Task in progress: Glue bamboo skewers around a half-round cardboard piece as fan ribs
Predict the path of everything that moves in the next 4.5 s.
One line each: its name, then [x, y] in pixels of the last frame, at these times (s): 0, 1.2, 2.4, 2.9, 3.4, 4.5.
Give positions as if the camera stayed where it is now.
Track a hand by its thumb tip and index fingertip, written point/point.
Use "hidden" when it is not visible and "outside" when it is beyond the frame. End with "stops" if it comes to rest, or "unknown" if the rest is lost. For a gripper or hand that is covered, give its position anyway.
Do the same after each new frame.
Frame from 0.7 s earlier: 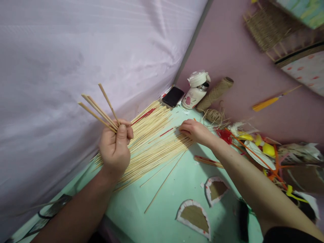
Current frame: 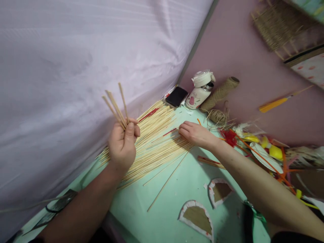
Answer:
bundle of short bamboo sticks: [121, 117] [147, 125] [142, 134] [143, 134] [143, 135] [157, 145]
batch of long bamboo skewers: [154, 158] [157, 160] [158, 162] [158, 162] [158, 163] [167, 160]
left hand: [135, 122]/[137, 124] [153, 131]/[155, 133] [149, 141]/[152, 143] [150, 141]/[153, 142] [150, 141]/[152, 142] [166, 153]/[164, 153]
right hand: [181, 133]/[181, 135] [177, 171]/[171, 148] [176, 173]/[171, 154] [180, 166]/[175, 157] [179, 151]/[180, 152] [186, 171]/[177, 160]

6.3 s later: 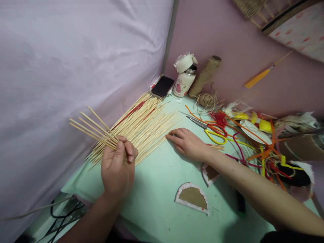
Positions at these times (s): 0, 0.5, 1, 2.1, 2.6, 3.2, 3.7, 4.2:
bundle of short bamboo sticks: [103, 135] [75, 183] [181, 197] [184, 184] stops
batch of long bamboo skewers: [148, 140] [147, 143] [145, 147] [147, 148] [145, 148] [146, 146] [146, 147] [148, 149]
left hand: [125, 140]/[125, 142] [119, 164]/[123, 162] [164, 187]/[172, 188] [166, 180]/[172, 182] [165, 180]/[171, 183] [165, 180]/[171, 183] [166, 179]/[173, 181] [166, 180]/[171, 183]
right hand: [174, 143]/[165, 137] [175, 144]/[167, 141] [167, 151]/[160, 146] [165, 157]/[157, 150] [165, 155]/[156, 145] [167, 159]/[158, 146] [153, 153]/[143, 137] [165, 161]/[154, 146]

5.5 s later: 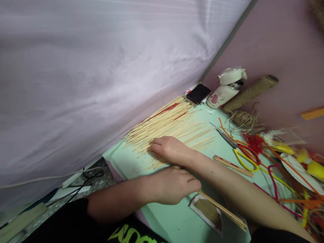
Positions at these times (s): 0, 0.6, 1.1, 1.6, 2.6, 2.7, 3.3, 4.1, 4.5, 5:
bundle of short bamboo sticks: [212, 201] [211, 200] [211, 197] [210, 197] [209, 199] [208, 198] [206, 191] [206, 188] stops
left hand: [191, 189]/[191, 191] [190, 186]/[192, 190] [185, 185]/[194, 190] [184, 184]/[192, 190] [187, 186]/[189, 189] [187, 185]/[189, 189] [185, 182]/[189, 186] [185, 179]/[189, 184] stops

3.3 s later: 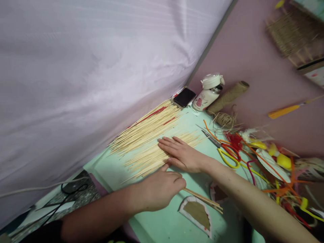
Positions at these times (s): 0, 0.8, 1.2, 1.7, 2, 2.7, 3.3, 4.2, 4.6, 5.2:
bundle of short bamboo sticks: [194, 194] [194, 191] [195, 191] [195, 191] [195, 191] [193, 181] [166, 156] [185, 163] [183, 163] [187, 161]
batch of long bamboo skewers: [157, 156] [157, 155] [158, 153] [159, 149] stops
red-tipped short bamboo stick: [164, 125] [164, 125] [164, 125] [165, 126] [163, 127] [189, 117] [174, 153] hidden hidden hidden
left hand: [174, 187]/[178, 191] [174, 184]/[178, 189] [172, 184]/[179, 189] [172, 184]/[179, 189] [171, 184]/[179, 189] [178, 181]/[182, 183] [174, 154]/[175, 155] [180, 171]/[184, 176] [180, 170]/[184, 172] [187, 176]/[188, 174]
right hand: [166, 160]/[157, 145] [166, 161]/[157, 144] [163, 144]/[156, 129] [168, 127]/[163, 123] [164, 127]/[163, 128] [191, 113]/[190, 112] [179, 164]/[173, 164] [177, 168]/[176, 170] [179, 169]/[175, 172] [186, 162]/[185, 167]

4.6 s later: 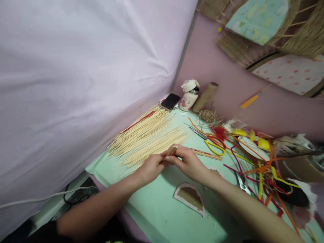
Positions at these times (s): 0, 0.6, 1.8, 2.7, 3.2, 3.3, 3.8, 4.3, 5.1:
bundle of short bamboo sticks: [170, 153] [172, 150] [192, 158] [196, 159] [199, 164] [199, 164] [188, 152] [182, 146] [190, 156]
red-tipped short bamboo stick: hidden hidden [200, 158] [205, 163] [207, 166] [206, 165] [195, 152] [187, 147] [195, 155]
small bunch of red-stained cut sticks: [208, 155] [208, 155] [208, 155] [208, 155] [208, 155] [208, 155] [208, 155] [200, 151] [211, 149]
left hand: [169, 161]/[174, 163] [175, 164]/[176, 163] [200, 169]/[197, 167] [204, 172]/[199, 172] [207, 176]/[200, 176] [206, 175]/[200, 176] [193, 159]/[193, 158] [185, 152]/[188, 149] [194, 163]/[195, 162]
right hand: [164, 156]/[163, 159] [169, 149]/[170, 155] [198, 159]/[196, 163] [199, 157]/[198, 162] [199, 158]/[197, 161] [199, 158]/[197, 161] [207, 154]/[204, 153] [201, 151]/[199, 154] [195, 164]/[188, 160]

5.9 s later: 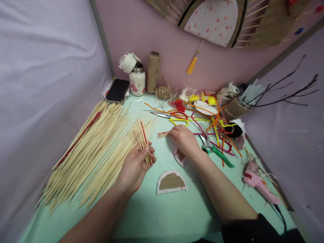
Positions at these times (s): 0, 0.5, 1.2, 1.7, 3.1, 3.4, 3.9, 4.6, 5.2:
bundle of short bamboo sticks: [144, 144] [144, 143] [145, 143] [146, 144] [143, 144] [149, 153] [174, 154] [164, 148] [197, 148]
small bunch of red-stained cut sticks: [169, 134] [168, 133] [168, 134] [167, 135] [142, 144] hidden hidden hidden hidden
left hand: [153, 146]/[150, 144] [153, 146]/[151, 144] [154, 146]/[151, 145] [154, 147]/[151, 146] [151, 145]/[152, 150] [156, 151]/[157, 152] [170, 162]/[173, 159] [166, 163]/[166, 161] [152, 158]/[150, 143]
right hand: [172, 134]/[170, 137] [171, 128]/[170, 132] [170, 130]/[170, 133] [172, 133]/[170, 134] [162, 170]/[150, 165] [176, 156]/[165, 153] [171, 162]/[161, 153] [154, 148]/[162, 159] [195, 125]/[196, 142]

